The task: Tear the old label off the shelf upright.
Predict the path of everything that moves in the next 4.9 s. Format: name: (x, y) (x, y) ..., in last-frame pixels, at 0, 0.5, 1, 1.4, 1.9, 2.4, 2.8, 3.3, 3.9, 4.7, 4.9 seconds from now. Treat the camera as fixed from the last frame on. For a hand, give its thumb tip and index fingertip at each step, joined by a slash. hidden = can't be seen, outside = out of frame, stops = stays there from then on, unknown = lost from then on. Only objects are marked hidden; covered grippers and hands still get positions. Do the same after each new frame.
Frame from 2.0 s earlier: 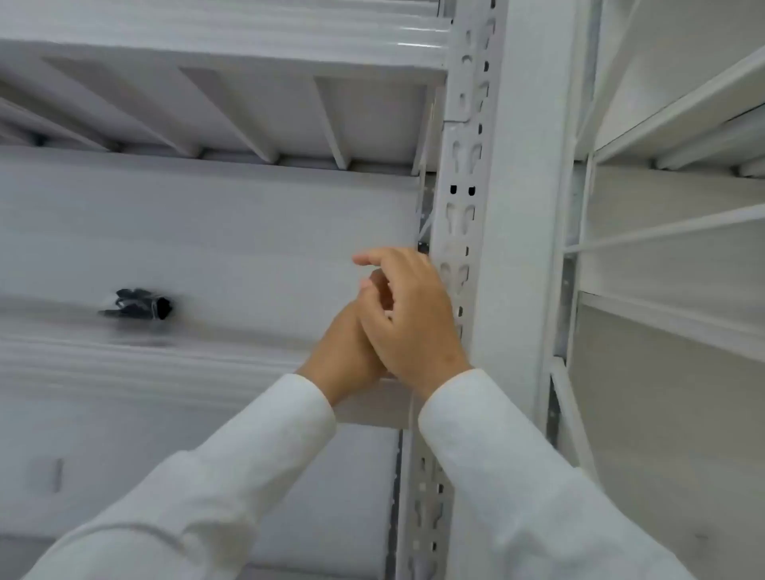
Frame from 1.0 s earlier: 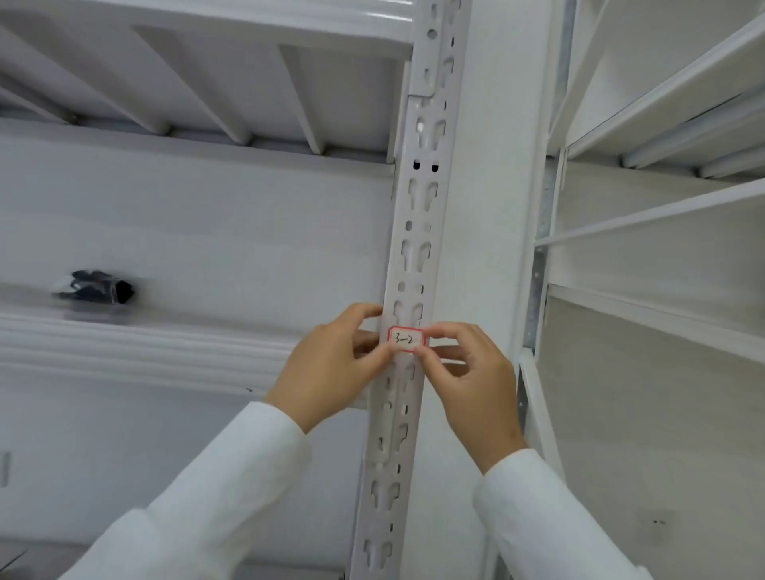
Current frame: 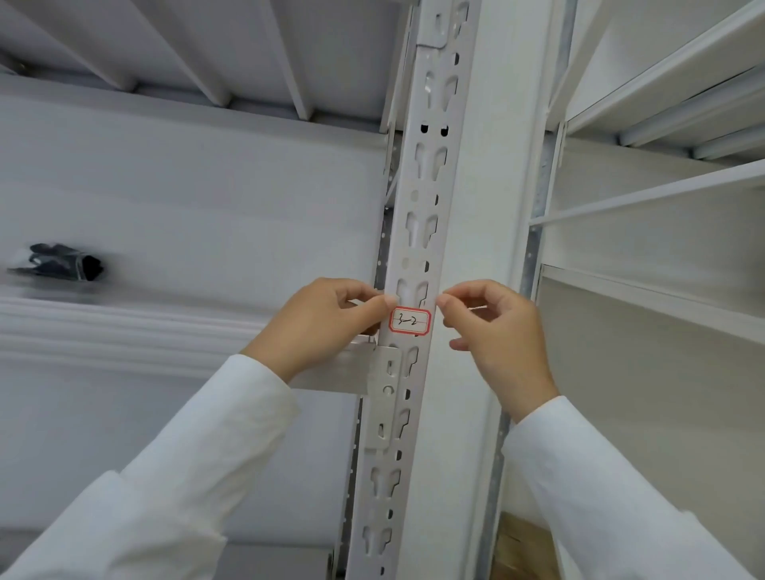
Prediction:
left hand: (400, 299)/(398, 316) (383, 299)/(390, 318) (384, 300)/(395, 316) (383, 301)/(396, 315) (379, 301)/(394, 314) (379, 301)/(395, 312) (378, 304)/(396, 314) (386, 304)/(395, 314) (376, 305)/(392, 313) stops
right hand: (441, 295)/(442, 293) (395, 312)/(402, 309) (398, 307)/(398, 316) (398, 307)/(403, 314) (402, 310)/(395, 300) (401, 302)/(401, 312) (403, 306)/(404, 314) (391, 310)/(385, 308) (398, 307)/(403, 318) (403, 311)/(398, 290) (404, 312)/(407, 291)

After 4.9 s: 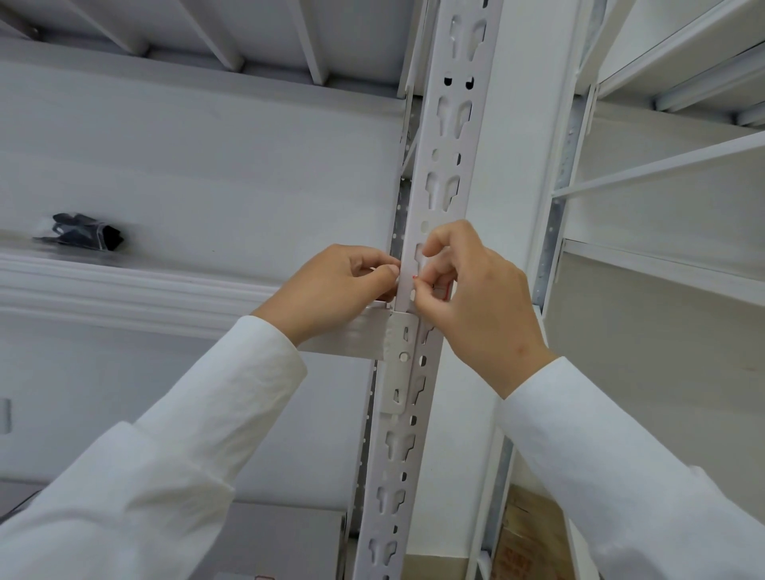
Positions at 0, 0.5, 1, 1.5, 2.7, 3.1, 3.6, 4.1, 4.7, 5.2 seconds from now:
right hand: (422, 277)/(425, 254) (425, 278)/(442, 252) (414, 296)/(438, 275) (435, 279)/(441, 289) (427, 273)/(439, 285) (433, 275)/(441, 283) (437, 267)/(444, 284) (429, 268)/(433, 288) (430, 276)/(439, 290) (407, 261)/(437, 283)

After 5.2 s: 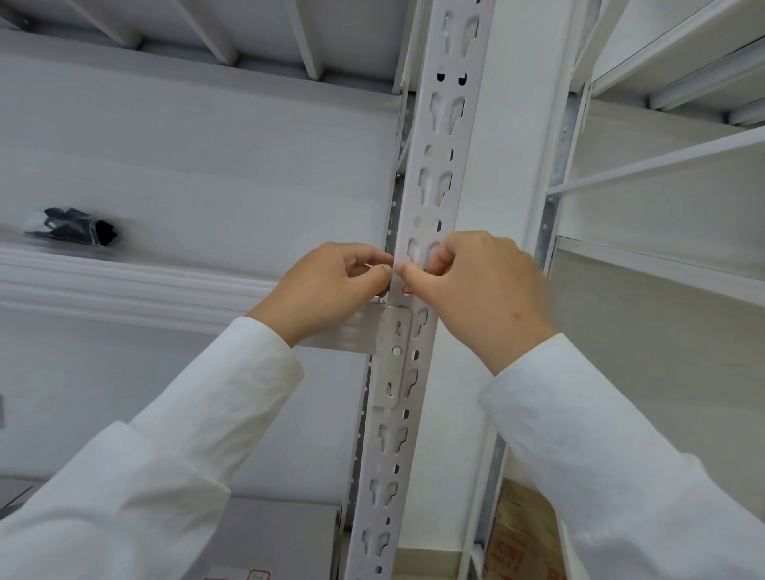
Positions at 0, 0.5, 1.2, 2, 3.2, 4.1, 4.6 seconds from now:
left hand: (391, 269)/(405, 275) (390, 270)/(406, 274) (391, 271)/(407, 275) (391, 271)/(408, 275) (440, 293)/(401, 271) (430, 281)/(394, 275) (431, 281)/(395, 273)
right hand: (399, 256)/(429, 278) (420, 275)/(432, 288) (423, 267)/(445, 286) (426, 272)/(436, 274) (431, 276)/(437, 285) (438, 284)/(436, 289) (432, 278)/(434, 280)

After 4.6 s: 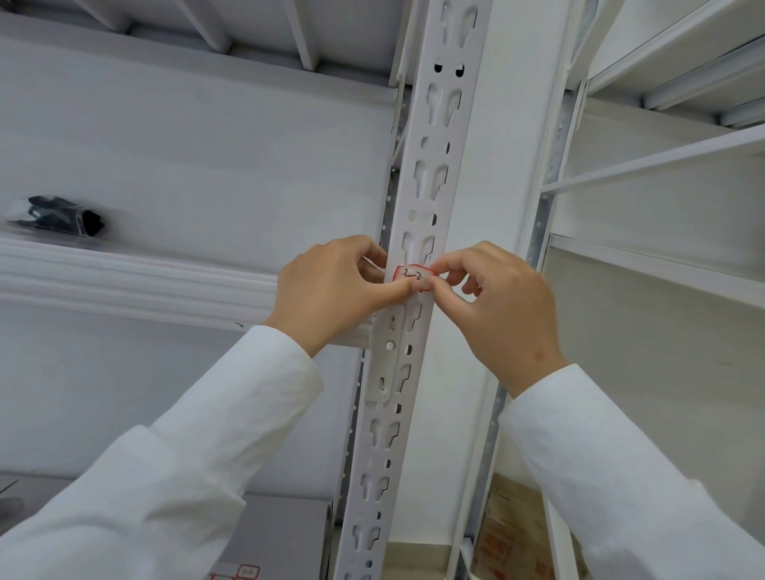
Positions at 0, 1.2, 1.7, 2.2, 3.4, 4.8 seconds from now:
right hand: (426, 273)/(429, 275) (431, 267)/(427, 273) (423, 270)/(427, 270) (427, 270)/(428, 278) (426, 272)/(435, 251) (427, 269)/(427, 275)

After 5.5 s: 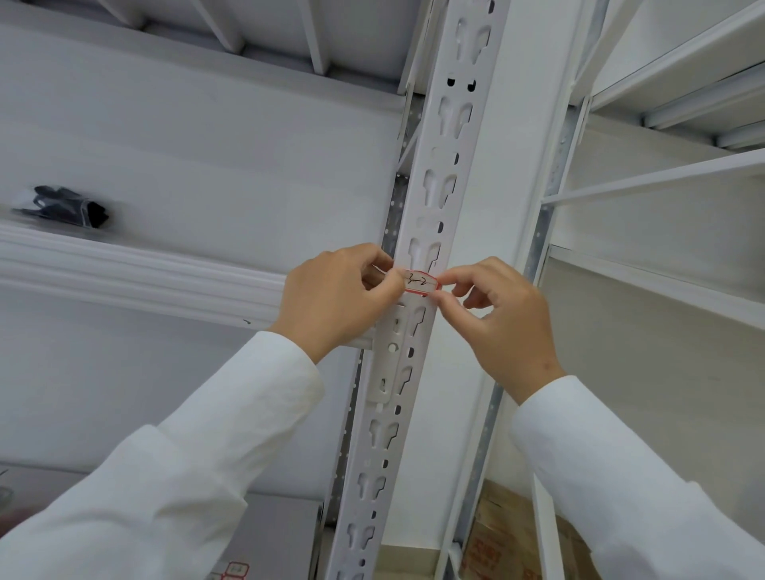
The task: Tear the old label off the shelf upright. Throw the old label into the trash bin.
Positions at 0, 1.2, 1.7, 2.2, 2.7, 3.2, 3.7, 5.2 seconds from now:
small red-bordered label marked 3-2: (418, 282) (446, 266) (416, 286) (324, 320) (127, 443) (69, 500) (62, 533) outside
left hand: (401, 264)/(397, 273) (394, 258)/(393, 276) (403, 264)/(408, 257) (301, 322)/(294, 338) (81, 455)/(65, 479) (20, 510)/(4, 528) (19, 536)/(17, 547) (26, 535)/(32, 547)
right hand: (434, 286)/(433, 281) (462, 262)/(458, 278) (435, 283)/(435, 298) (347, 321)/(341, 332) (141, 447)/(115, 455) (70, 492)/(66, 503) (58, 522)/(56, 527) (170, 517)/(169, 534)

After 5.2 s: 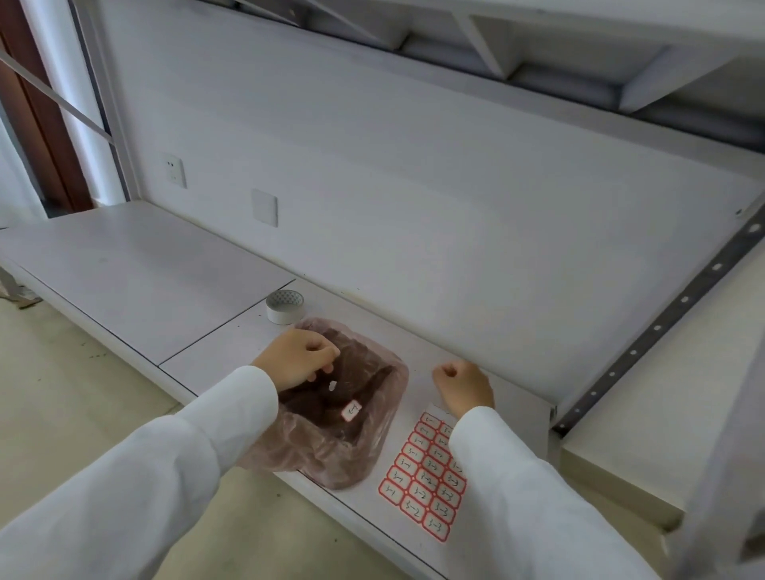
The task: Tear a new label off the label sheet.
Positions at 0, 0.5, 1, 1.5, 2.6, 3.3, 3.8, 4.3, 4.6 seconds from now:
sheet of red-bordered labels: (429, 474) (429, 474) (430, 472) (430, 477) outside outside outside outside outside
left hand: (336, 347)/(340, 359) (385, 343)/(386, 356) (388, 342)/(395, 348) (394, 343)/(399, 350) (690, 491)/(698, 423) (682, 506)/(664, 473) (685, 520)/(634, 523) (667, 495)/(649, 457) (654, 474)/(636, 456)
right hand: (438, 374)/(440, 391) (448, 436)/(470, 420) (449, 467)/(479, 436) (456, 473)/(477, 438) (724, 482)/(665, 484) (706, 508)/(651, 503) (680, 502)/(630, 504) (702, 489)/(653, 476) (672, 496)/(624, 488)

